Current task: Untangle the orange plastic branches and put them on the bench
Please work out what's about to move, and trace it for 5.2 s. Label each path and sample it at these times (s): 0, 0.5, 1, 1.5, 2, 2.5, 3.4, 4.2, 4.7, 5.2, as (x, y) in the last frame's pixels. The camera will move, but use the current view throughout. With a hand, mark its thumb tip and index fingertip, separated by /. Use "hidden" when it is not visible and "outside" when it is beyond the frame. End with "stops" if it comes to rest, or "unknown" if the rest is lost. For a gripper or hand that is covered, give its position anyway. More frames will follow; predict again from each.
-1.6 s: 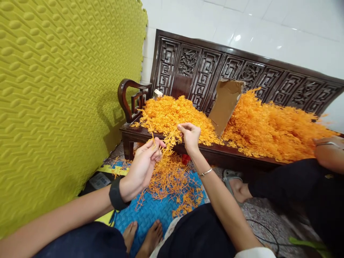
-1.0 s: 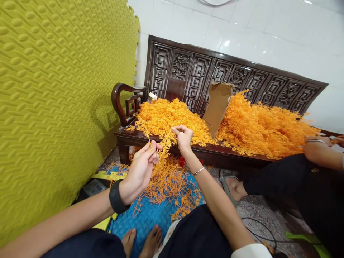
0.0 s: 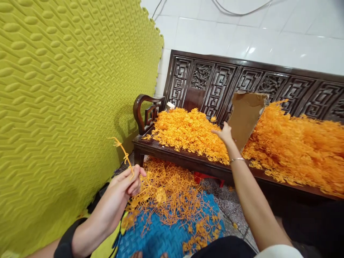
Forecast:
orange plastic branch: (134, 178) (149, 180) (147, 194) (149, 196) (154, 192) (129, 189) (143, 222) (135, 206) (142, 202) (128, 206)
left hand: (141, 166)/(145, 177) (149, 162)/(156, 183) (153, 176)/(153, 206) (150, 180)/(149, 211) (157, 182)/(153, 213) (136, 176)/(135, 204) (162, 251)/outside (151, 222)/outside (153, 208)/(140, 256) (132, 196)/(117, 238)
right hand: (214, 124)/(223, 120) (192, 164)/(188, 171) (173, 204)/(161, 186) (177, 190)/(169, 189) (190, 168)/(188, 172) (203, 164)/(197, 162) (172, 240)/(156, 230) (189, 197)/(179, 199) (196, 180)/(187, 180) (226, 165)/(217, 165)

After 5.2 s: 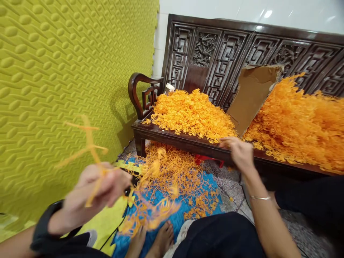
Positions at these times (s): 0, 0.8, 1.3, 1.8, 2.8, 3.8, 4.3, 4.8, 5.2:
orange plastic branch: (121, 183) (135, 152) (151, 150) (161, 163) (168, 179) (169, 175) (155, 157) (164, 152) (166, 160)
left hand: (123, 173)/(112, 211) (130, 132)/(146, 133) (167, 161)/(161, 126) (163, 157)/(161, 156) (169, 186)/(168, 184) (168, 173)/(156, 186) (156, 154)/(155, 161) (161, 147)/(161, 152) (162, 155)/(164, 161)
right hand: (226, 146)/(217, 146) (184, 143)/(181, 147) (160, 168)/(165, 155) (163, 178)/(160, 163) (178, 177)/(171, 177) (204, 143)/(201, 142) (223, 119)/(224, 118) (210, 119)/(206, 118) (169, 165)/(163, 161)

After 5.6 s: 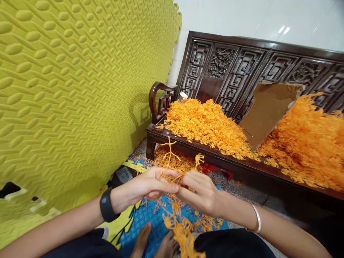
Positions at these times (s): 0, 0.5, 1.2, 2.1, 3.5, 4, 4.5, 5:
orange plastic branch: (176, 183) (177, 187) (188, 175) (156, 157) (180, 181) (174, 168) (169, 165) (167, 164)
left hand: (180, 186)/(182, 180) (180, 180)/(182, 177) (192, 172)/(187, 174) (160, 137)/(158, 145) (187, 178)/(169, 186) (178, 165)/(165, 175) (170, 160)/(160, 173) (168, 159)/(159, 174)
right hand: (178, 192)/(177, 194) (181, 194)/(179, 191) (190, 184)/(182, 184) (204, 175)/(200, 180) (197, 185)/(193, 184) (220, 156)/(219, 157) (224, 128)/(222, 126) (206, 138)/(201, 133)

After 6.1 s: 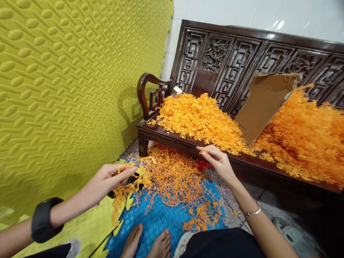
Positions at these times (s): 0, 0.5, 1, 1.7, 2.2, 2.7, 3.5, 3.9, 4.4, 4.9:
orange plastic branch: (134, 176) (146, 165) (152, 169) (150, 176) (126, 178) (135, 178) (155, 184) (164, 182) (144, 184) (146, 178)
left hand: (135, 169)/(122, 182) (148, 160)/(135, 174) (153, 164)/(141, 178) (152, 172)/(137, 186) (130, 171)/(115, 185) (139, 173)/(126, 188) (158, 181)/(141, 191) (164, 179)/(149, 190) (150, 179)/(134, 190) (150, 166)/(138, 182)
right hand: (204, 152)/(199, 148) (224, 126)/(226, 123) (174, 181)/(166, 164) (169, 178)/(167, 189) (211, 147)/(209, 148) (219, 121)/(222, 120) (177, 177)/(177, 182) (190, 160)/(190, 165) (224, 126)/(226, 126) (192, 140)/(183, 146)

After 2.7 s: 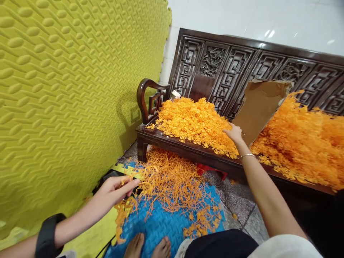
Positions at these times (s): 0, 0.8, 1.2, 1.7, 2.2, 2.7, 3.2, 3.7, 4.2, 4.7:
orange plastic branch: (137, 186) (157, 192) (166, 189) (146, 192) (148, 186) (151, 196) (133, 202) (133, 186) (172, 180) (191, 170)
left hand: (141, 181)/(127, 196) (160, 189)/(143, 199) (166, 186)/(151, 198) (152, 187)/(136, 199) (152, 173)/(140, 191) (155, 187)/(135, 208) (138, 189)/(121, 207) (133, 170)/(123, 188) (174, 173)/(168, 189) (182, 216)/(193, 229)
right hand: (218, 126)/(221, 124) (179, 184)/(179, 188) (191, 166)/(191, 170) (223, 130)/(224, 130) (193, 146)/(184, 151) (171, 198)/(175, 199) (212, 143)/(210, 144) (224, 130)/(228, 125) (194, 171)/(175, 182) (188, 177)/(185, 176)

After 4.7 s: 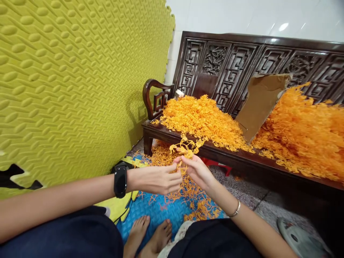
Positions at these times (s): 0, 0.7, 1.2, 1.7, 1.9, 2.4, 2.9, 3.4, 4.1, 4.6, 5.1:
orange plastic branch: (184, 152) (185, 158) (184, 154) (182, 164) (170, 165) (175, 176) (174, 176) (179, 173) (185, 163) (154, 163) (162, 175)
small orange plastic sprig: hidden hidden hidden hidden hidden hidden (191, 158) (198, 147) (202, 137) (241, 106) (220, 135)
left hand: (174, 185)/(183, 196) (185, 156)/(185, 158) (190, 175)/(186, 165) (180, 171)/(173, 178) (171, 169)/(164, 178) (177, 184)/(164, 187) (177, 177)/(165, 183) (184, 165)/(172, 172) (187, 152)/(177, 161) (161, 156)/(149, 164) (163, 173)/(151, 181)
right hand: (181, 157)/(179, 157) (190, 150)/(184, 150) (177, 163)/(172, 154) (182, 177)/(184, 156) (185, 166)/(190, 155) (186, 168)/(186, 165) (191, 158)/(194, 160) (198, 144)/(200, 148) (203, 129)/(206, 133) (236, 105)/(238, 110) (219, 133)/(219, 134)

